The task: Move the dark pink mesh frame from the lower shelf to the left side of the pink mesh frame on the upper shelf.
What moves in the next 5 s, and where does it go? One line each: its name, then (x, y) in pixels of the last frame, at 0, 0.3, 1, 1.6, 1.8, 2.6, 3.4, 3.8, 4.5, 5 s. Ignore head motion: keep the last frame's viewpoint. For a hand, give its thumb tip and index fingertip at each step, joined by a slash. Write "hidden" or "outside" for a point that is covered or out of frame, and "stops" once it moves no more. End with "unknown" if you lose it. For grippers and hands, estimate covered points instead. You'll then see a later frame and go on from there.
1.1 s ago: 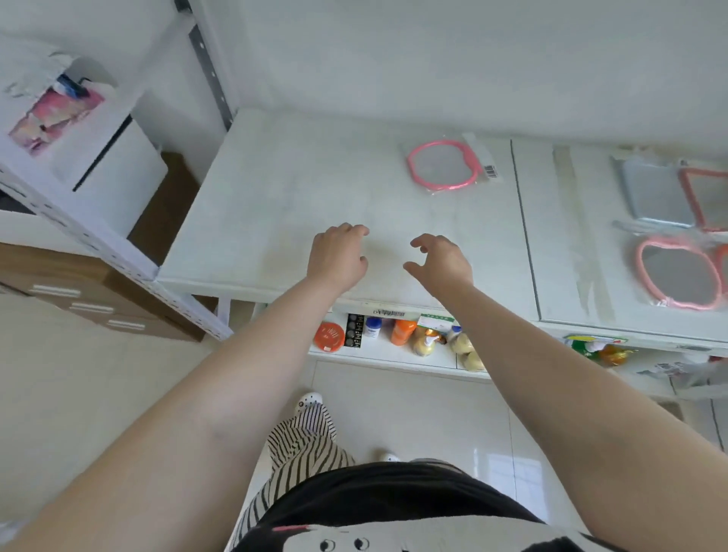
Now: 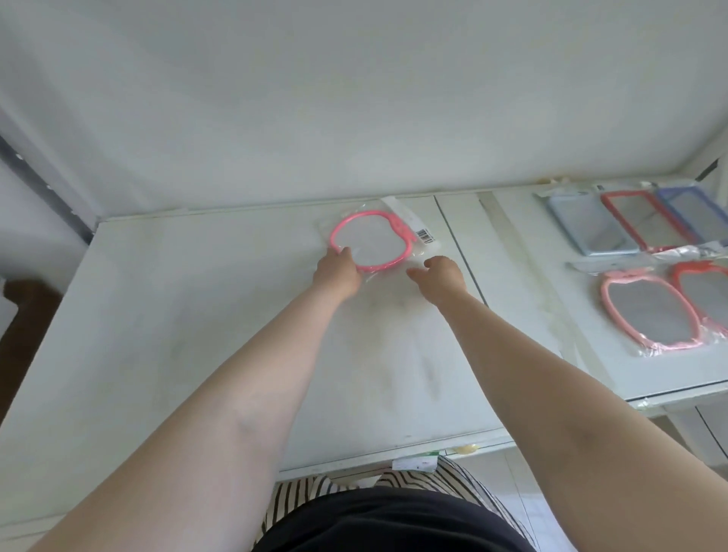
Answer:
dark pink apple-shaped frame in plastic wrap: (371, 240) (380, 244) (369, 274) (415, 405) (483, 479) outside (633, 354) (594, 321) (580, 326) (576, 324)
left hand: (354, 268)/(346, 255) (359, 279)/(362, 274) (343, 297)/(328, 302) (394, 417)/(379, 425) (443, 491)/(435, 484) outside (560, 295)/(548, 283) (539, 267)/(545, 265) (614, 322)/(592, 280) (609, 320)/(591, 278)
right hand: (413, 268)/(422, 271) (396, 258)/(406, 262) (401, 272)/(404, 273) (459, 428)/(463, 407) (526, 504)/(531, 472) outside (680, 376)/(667, 357) (632, 347)/(628, 333) (671, 335)/(667, 343) (652, 343)/(656, 322)

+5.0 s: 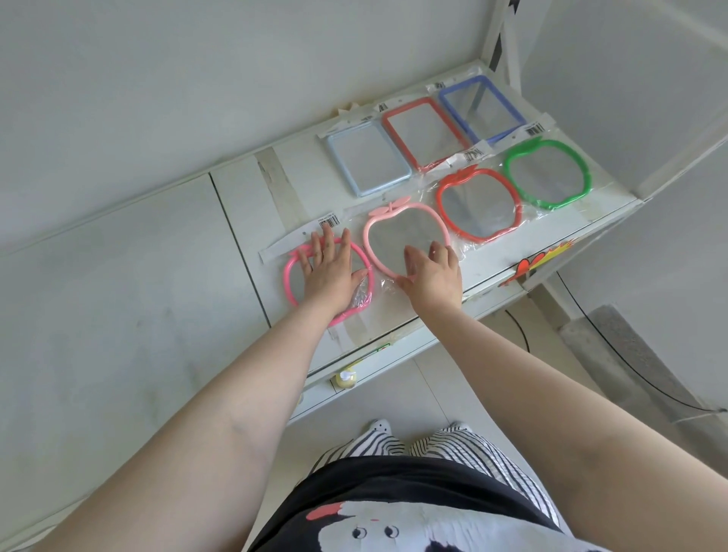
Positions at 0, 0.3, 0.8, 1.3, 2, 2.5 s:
left hand: (362, 266)/(343, 227) (364, 266)/(345, 227) (421, 223)/(413, 192) (517, 192)/(493, 166) (522, 207)/(496, 179) (507, 199)/(494, 189)
right hand: (400, 276)/(409, 251) (400, 273)/(409, 251) (467, 225)/(485, 202) (569, 172)/(576, 146) (546, 195)/(548, 160) (549, 186)/(553, 156)

